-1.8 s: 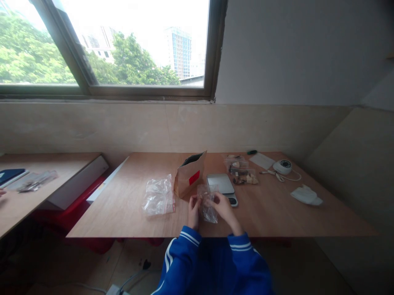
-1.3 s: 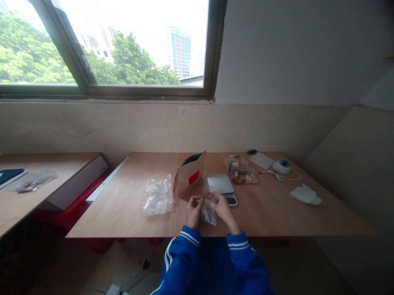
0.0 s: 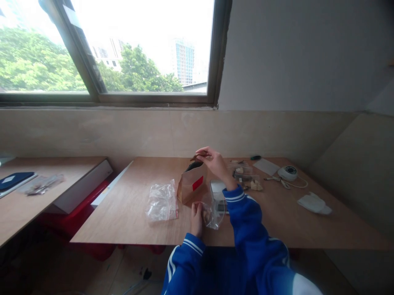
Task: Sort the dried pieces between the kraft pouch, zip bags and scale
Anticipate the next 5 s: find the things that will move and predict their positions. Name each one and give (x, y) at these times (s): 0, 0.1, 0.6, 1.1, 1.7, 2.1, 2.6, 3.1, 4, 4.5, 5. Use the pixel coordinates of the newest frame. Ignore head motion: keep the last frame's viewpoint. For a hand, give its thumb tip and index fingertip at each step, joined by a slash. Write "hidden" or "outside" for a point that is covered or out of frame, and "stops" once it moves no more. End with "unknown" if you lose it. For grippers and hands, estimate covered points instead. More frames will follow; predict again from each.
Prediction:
small brown dried pieces: (199, 157) (198, 159) (201, 164) hidden hidden hidden hidden hidden hidden hidden hidden
left hand: (201, 204)/(202, 205) (201, 204)/(202, 205) (201, 204)/(202, 205) (201, 204)/(202, 205) (205, 215)/(204, 203) (210, 210)/(207, 203) (210, 209)/(206, 207) (205, 206)/(203, 207) (204, 205)/(202, 208) (205, 205)/(203, 207) (211, 212)/(207, 207)
right hand: (198, 157)/(198, 154) (197, 159)/(195, 159) (201, 164)/(199, 165) (218, 175)/(212, 173) (218, 210)/(214, 207) (213, 207)/(214, 203) (212, 209)/(215, 208) (223, 208)/(223, 207) (201, 166)/(197, 166) (228, 189)/(226, 186) unknown

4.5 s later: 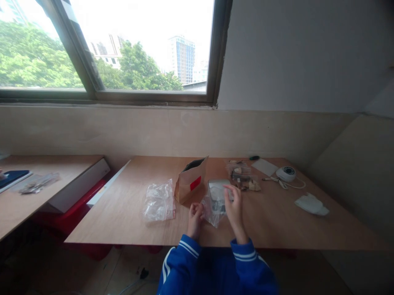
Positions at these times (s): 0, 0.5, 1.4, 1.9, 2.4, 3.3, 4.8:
clear zip bag: (213, 210) (216, 215) (208, 218) (208, 217) (193, 221) (161, 201) (161, 201)
clear zip bag for pale dried pieces: (247, 184) (247, 184) (247, 184) (247, 184) (247, 184) (247, 186) (200, 217)
left hand: (202, 206)/(200, 208) (208, 212)/(205, 207) (203, 213)/(199, 216) (198, 211)/(198, 211) (183, 211)/(180, 212) (158, 204)/(155, 197) (198, 215)/(197, 227)

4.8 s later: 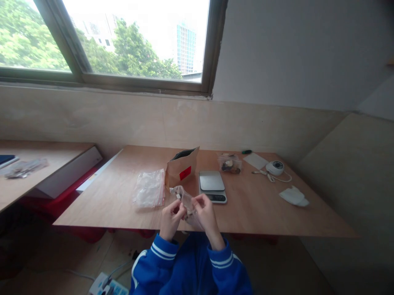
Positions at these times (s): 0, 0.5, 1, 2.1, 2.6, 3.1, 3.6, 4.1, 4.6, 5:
clear zip bag for pale dried pieces: (185, 204) (195, 199) (193, 197) (195, 204) (196, 203) (196, 203) (196, 204) (196, 203) (196, 197) (196, 196)
pinch of tan and dark dried pieces: hidden hidden hidden hidden (208, 187) (189, 146) (184, 153) hidden hidden hidden
left hand: (183, 203)/(182, 214) (178, 198)/(184, 197) unknown
right hand: (194, 196)/(196, 202) (204, 191)/(204, 196) (205, 191)/(201, 188) (191, 190)/(190, 187) (203, 188)/(203, 185) (189, 150)/(190, 146) (186, 155)/(183, 148) (199, 157)/(194, 150) (203, 193)/(202, 192) (196, 195)/(196, 193)

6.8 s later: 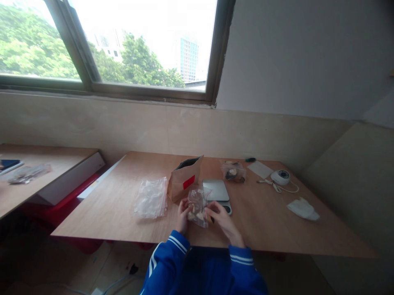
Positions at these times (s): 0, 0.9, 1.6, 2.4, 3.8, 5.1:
pinch of pale dried slices: hidden (211, 170) (189, 163) hidden hidden hidden
right hand: (205, 209)/(207, 210) (218, 169)/(222, 171) (188, 160)/(189, 161) (214, 177)/(210, 176) unknown

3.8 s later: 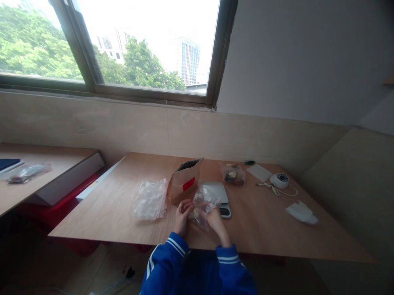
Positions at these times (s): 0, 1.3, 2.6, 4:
clear zip bag for pale dried pieces: (203, 207) (200, 217) (202, 217) (152, 202)
clear zip bag of dark and tan slices: (233, 175) (233, 175) (233, 175) (213, 205)
left hand: (192, 206)/(190, 201) (193, 207)/(191, 205) (194, 209)/(194, 212) (196, 210)/(196, 204)

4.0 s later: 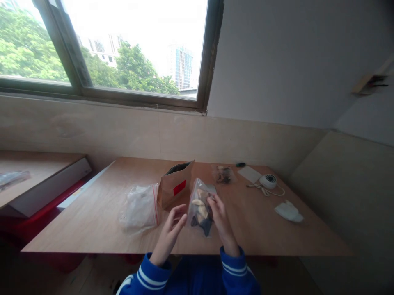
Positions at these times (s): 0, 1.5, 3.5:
clear zip bag of dark and tan slices: (201, 208) (180, 220) (187, 213)
left hand: (185, 214)/(186, 208) (184, 217)/(184, 224) (177, 209)/(182, 205)
right hand: (210, 197)/(205, 194) (184, 217)/(183, 220) (199, 209)/(198, 205)

